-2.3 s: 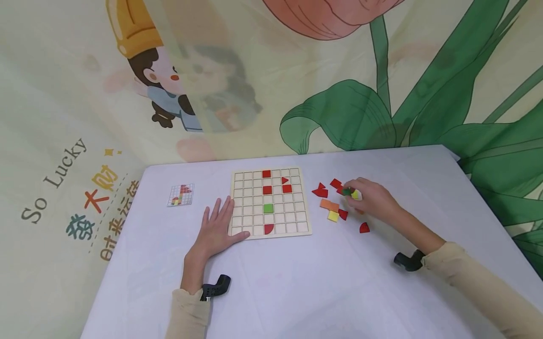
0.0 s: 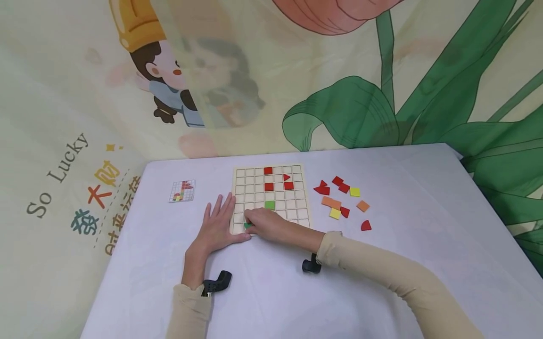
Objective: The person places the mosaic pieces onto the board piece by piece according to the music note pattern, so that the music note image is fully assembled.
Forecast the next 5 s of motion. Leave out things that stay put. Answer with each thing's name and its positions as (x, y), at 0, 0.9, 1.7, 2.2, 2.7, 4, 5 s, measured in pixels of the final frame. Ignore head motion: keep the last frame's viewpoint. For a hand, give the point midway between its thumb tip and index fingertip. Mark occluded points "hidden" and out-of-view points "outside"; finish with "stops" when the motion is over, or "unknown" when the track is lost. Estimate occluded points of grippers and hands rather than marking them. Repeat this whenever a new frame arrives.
red quarter-circle tile: (345, 212) (345, 212) (345, 212) (345, 212) (345, 212) (348, 219) (278, 214)
right hand: (246, 230) (259, 228) (339, 232) (354, 214) (354, 211) (350, 224) (278, 220)

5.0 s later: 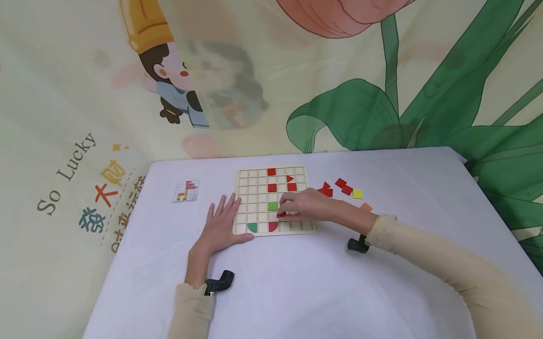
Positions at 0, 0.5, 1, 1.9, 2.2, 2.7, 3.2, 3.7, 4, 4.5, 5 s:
red quarter-circle tile: (281, 215) (255, 208) stops
red triangle tile: (327, 186) (327, 186) (327, 186) (327, 186) (327, 186) (327, 186) (327, 186) (327, 186) (327, 186) (326, 183) (313, 175)
right hand: (281, 220) (254, 213) (253, 216) (362, 199) (370, 202) (372, 208) (365, 216) (338, 188) (326, 188) (324, 187) (311, 180)

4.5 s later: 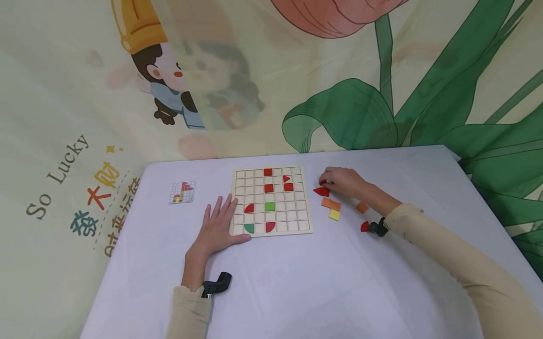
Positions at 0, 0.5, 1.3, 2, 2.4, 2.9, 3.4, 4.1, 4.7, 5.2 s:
red triangle tile: (322, 183) (310, 175) (275, 172) stops
orange square tile: (335, 205) (335, 205) (335, 205) (335, 205) (335, 205) (335, 205) (335, 205) (336, 202) (286, 217) (270, 216)
right hand: (321, 187) (308, 179) (273, 174) (281, 191) (301, 229) (327, 229) (341, 216) (335, 208) (284, 220) (267, 222)

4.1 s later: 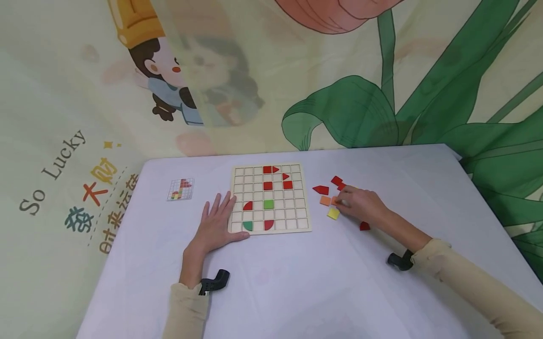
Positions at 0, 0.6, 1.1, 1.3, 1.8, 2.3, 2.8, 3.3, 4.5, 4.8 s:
orange square tile: (335, 201) (285, 215) (269, 214) stops
red square tile: (342, 186) (342, 186) (342, 186) (342, 186) (342, 186) (342, 186) (342, 186) (342, 188) (304, 188) (281, 185)
right hand: (335, 207) (283, 218) (266, 220) (266, 221) (271, 224) (325, 222) (345, 220) (344, 196) (304, 192) (280, 189)

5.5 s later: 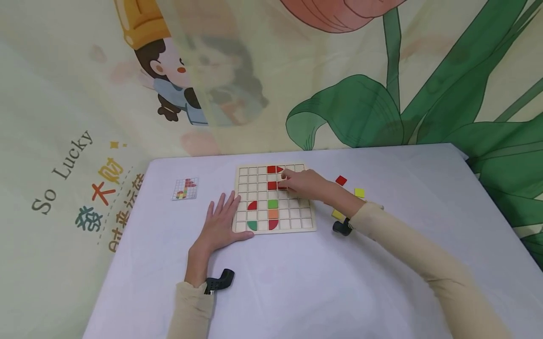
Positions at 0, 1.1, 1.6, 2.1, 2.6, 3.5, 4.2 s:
red triangle tile: (321, 188) (321, 188) (321, 188) (321, 188) (321, 188) (322, 185) (306, 182)
right hand: (283, 192) (355, 223) (350, 215) (339, 193) (319, 194) (320, 190) (303, 186)

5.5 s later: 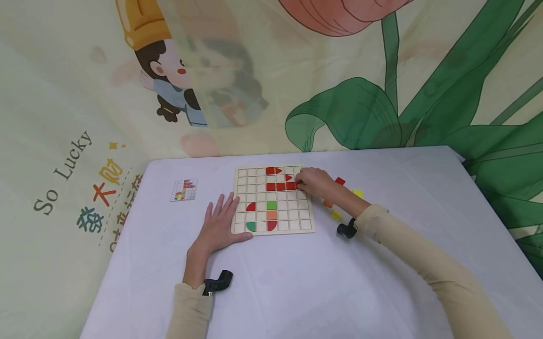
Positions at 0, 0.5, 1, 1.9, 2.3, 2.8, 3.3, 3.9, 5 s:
red square tile: (340, 181) (340, 181) (340, 181) (340, 181) (340, 181) (340, 182) (339, 181) (289, 177) (271, 178)
right hand: (296, 187) (296, 188) (295, 189) (345, 206) (343, 196) (337, 183) (336, 185) (289, 177) (269, 182)

